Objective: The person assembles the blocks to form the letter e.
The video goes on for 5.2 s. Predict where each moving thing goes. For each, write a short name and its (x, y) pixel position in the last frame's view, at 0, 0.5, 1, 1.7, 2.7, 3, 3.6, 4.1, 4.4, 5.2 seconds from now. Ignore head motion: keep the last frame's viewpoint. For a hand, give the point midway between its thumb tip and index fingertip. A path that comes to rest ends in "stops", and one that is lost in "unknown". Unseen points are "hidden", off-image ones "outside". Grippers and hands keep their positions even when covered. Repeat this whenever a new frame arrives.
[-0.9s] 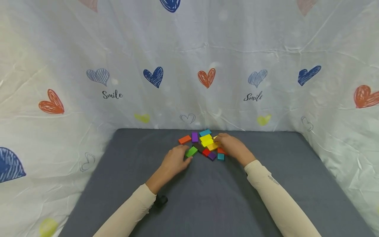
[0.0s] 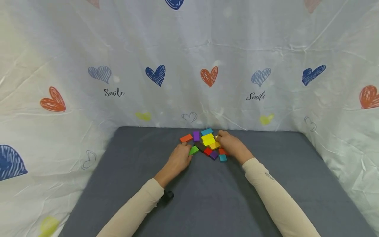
green block: (194, 151) (193, 157) (195, 171) (197, 176) stops
long golden yellow block: (217, 145) (219, 147) (219, 165) (217, 176) stops
left hand: (191, 153) (190, 158) (193, 172) (195, 177) (196, 176) (199, 176) (205, 181) (210, 184) (208, 184) (210, 187)
right hand: (217, 144) (220, 149) (221, 167) (218, 179) (214, 179) (215, 178) (214, 178) (214, 178) (216, 172) (230, 152)

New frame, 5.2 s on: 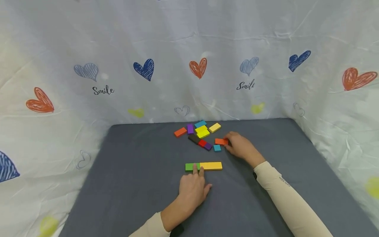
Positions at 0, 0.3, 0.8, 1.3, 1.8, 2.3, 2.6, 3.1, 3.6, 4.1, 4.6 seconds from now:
orange block: (221, 142) (228, 144) (221, 156) (213, 154) (213, 147) (216, 146) (218, 150) (217, 153) (216, 155) stops
small teal block: (217, 148) (217, 148) (217, 148) (217, 148) (216, 141) stops
small dark purple block: (208, 147) (208, 147) (208, 147) (208, 147) (211, 141) stops
right hand: (224, 143) (230, 146) (223, 157) (215, 155) (215, 150) (218, 149) (219, 153) (219, 155) (218, 158) stops

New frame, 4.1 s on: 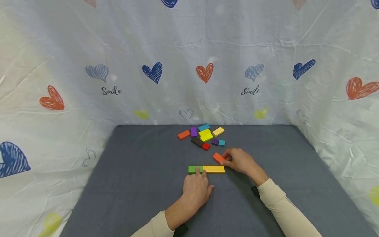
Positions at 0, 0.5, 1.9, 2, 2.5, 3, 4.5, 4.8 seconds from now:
pale yellow block: (218, 132) (218, 132) (217, 132) (217, 132) (220, 131) (209, 143) (205, 151) (205, 152)
right hand: (221, 162) (221, 163) (217, 130) (216, 132) (218, 132) (209, 145) (205, 155) (206, 156)

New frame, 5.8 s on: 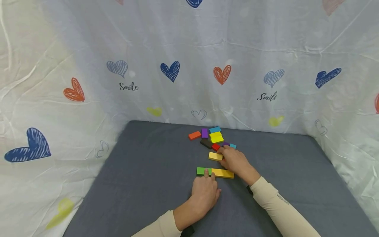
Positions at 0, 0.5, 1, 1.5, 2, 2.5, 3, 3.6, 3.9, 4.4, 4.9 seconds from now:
dark brown block: (207, 144) (207, 144) (207, 144) (207, 144) (207, 144) (206, 143) (205, 142) (203, 142) (203, 140) (201, 142) (198, 152)
right hand: (217, 159) (217, 159) (218, 159) (218, 158) (216, 149) (208, 143) (208, 147) (205, 146) (205, 144) (203, 144) (199, 152)

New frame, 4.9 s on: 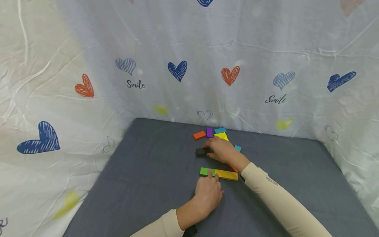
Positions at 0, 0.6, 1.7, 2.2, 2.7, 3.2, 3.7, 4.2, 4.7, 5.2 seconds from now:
bright yellow block: (223, 139) (223, 139) (223, 139) (223, 139) (223, 139) (221, 141) (221, 140) (221, 139) (220, 138) (207, 140)
right hand: (204, 152) (206, 156) (207, 157) (208, 153) (223, 141) (222, 142) (222, 141) (222, 140) (221, 138) (207, 142)

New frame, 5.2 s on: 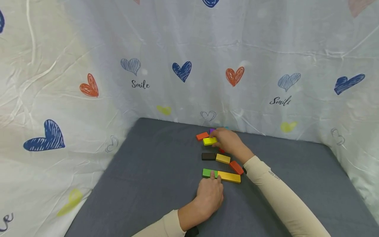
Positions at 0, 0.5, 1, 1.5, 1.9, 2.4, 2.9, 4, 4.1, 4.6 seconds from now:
bright yellow block: (210, 141) (196, 150) (192, 158) (193, 160) stops
right hand: (210, 143) (196, 152) (192, 159) (193, 161) (194, 161) (195, 161) (195, 161) (217, 137) (219, 137) (221, 138)

